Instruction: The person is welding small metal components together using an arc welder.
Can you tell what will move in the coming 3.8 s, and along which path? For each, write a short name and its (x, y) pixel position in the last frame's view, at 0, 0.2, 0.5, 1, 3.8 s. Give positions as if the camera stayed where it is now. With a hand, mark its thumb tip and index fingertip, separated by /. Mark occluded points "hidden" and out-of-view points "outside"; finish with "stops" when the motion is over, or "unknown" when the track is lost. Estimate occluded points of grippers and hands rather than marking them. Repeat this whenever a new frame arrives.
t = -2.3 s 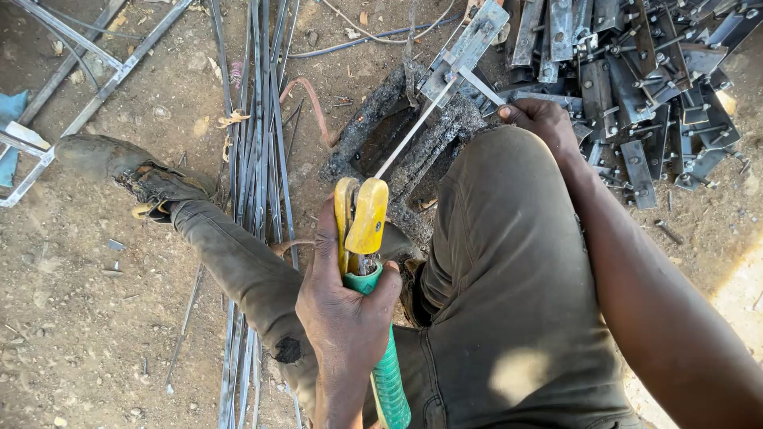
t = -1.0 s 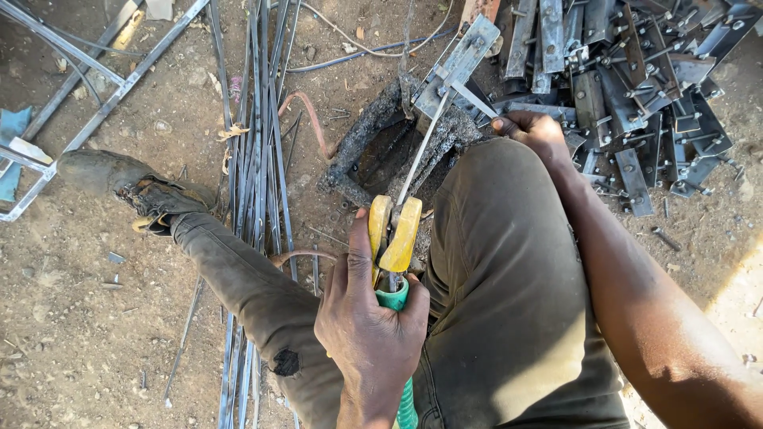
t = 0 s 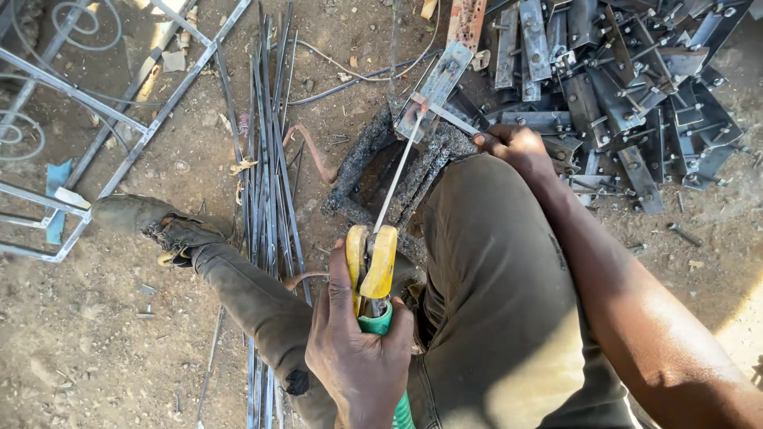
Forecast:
yellow and green electrode holder: (373, 294) (379, 294) (375, 293) (382, 290) (274, 342)
thin flat metal strip: (453, 119) (453, 120) (451, 120) hidden (453, 135)
left hand: (388, 305)/(330, 241) (392, 306)/(337, 239) (393, 303)/(335, 239) (394, 301)/(340, 234) (287, 329)/(282, 319)
right hand: (477, 138)/(484, 144) (475, 139)/(483, 147) (474, 141)/(481, 146) (476, 136)/(480, 142) (480, 166)/(485, 154)

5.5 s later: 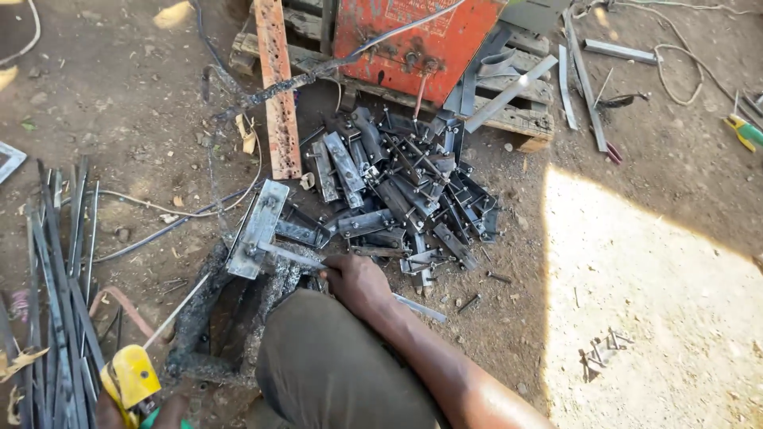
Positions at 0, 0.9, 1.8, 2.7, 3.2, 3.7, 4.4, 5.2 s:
yellow and green electrode holder: (143, 403) (141, 417) outside outside outside outside outside (163, 379)
left hand: (175, 405)/(177, 387) (179, 406)/(91, 404) outside outside outside outside outside (204, 370)/(100, 340)

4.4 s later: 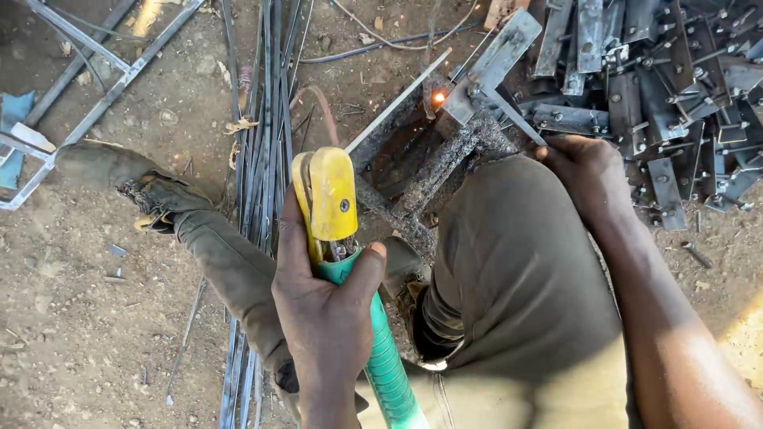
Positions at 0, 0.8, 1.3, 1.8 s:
yellow and green electrode holder: (334, 244) (397, 169) (409, 162) (407, 162)
thin flat metal strip: (515, 117) (505, 129) stops
left hand: (375, 250)/(301, 180) (435, 181)/(357, 102) (439, 171)/(380, 83) (437, 172)/(372, 92)
right hand: (540, 153)/(543, 146) (534, 162)/(533, 158) (533, 161)/(529, 153) (532, 165)/(530, 165)

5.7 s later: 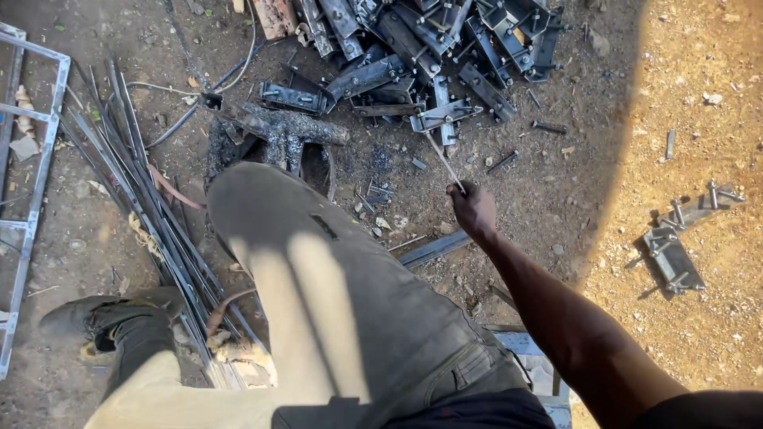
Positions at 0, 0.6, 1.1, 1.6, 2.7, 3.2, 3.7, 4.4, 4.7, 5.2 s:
yellow and green electrode holder: hidden hidden hidden (112, 426) (125, 418) outside (145, 361) (169, 238) (183, 233) (172, 231)
thin flat metal strip: (445, 162) (480, 110) (485, 101) (262, 26) (218, 26) (224, 28) (361, 62) (299, 114) stops
steel angle bracket with bolts: hidden hidden hidden (235, 120) (206, 101) (157, 134) stops
right hand: (451, 189)/(451, 192) (486, 143)/(490, 137) (489, 139)/(496, 135) (300, 77)/(311, 70) (245, 58)/(265, 42) (280, 65)/(273, 39) (389, 106)/(395, 77) (315, 129)/(309, 109) (313, 129)/(304, 110) (320, 127)/(313, 108)

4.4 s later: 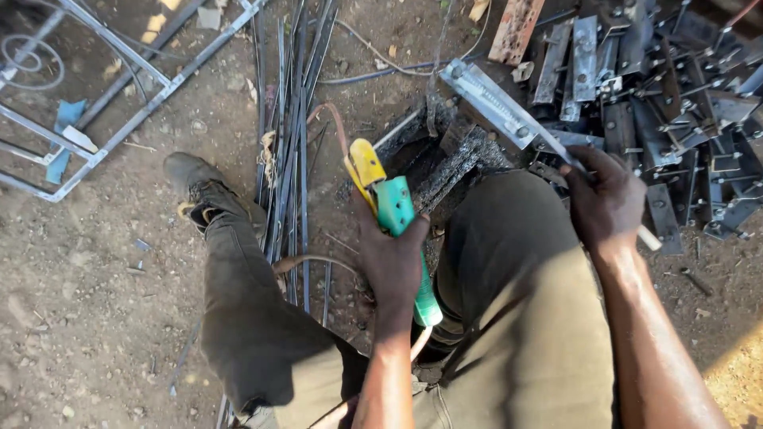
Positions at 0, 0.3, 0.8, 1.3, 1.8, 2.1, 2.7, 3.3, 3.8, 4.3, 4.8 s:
yellow and green electrode holder: (380, 188) (392, 190) (383, 182) (391, 197) (385, 190) (381, 192) (389, 226) (405, 236) (405, 233) (406, 234) (393, 234)
left hand: (424, 218)/(355, 187) (428, 224)/(354, 187) (421, 224)/(349, 180) (426, 239)/(359, 193) (421, 231)/(359, 186) (416, 233)/(361, 190) (436, 286)/(365, 219) (447, 298)/(367, 219) (446, 294)/(368, 214) (448, 298)/(374, 225) (440, 296)/(370, 230)

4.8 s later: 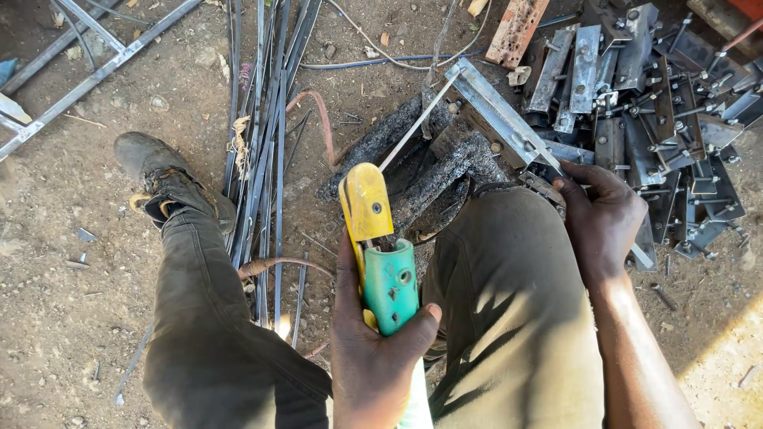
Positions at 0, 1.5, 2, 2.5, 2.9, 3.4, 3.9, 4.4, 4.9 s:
yellow and green electrode holder: (379, 242) (407, 254) (409, 253) (402, 252) (404, 251) (404, 251) (401, 251) (402, 250) (393, 250)

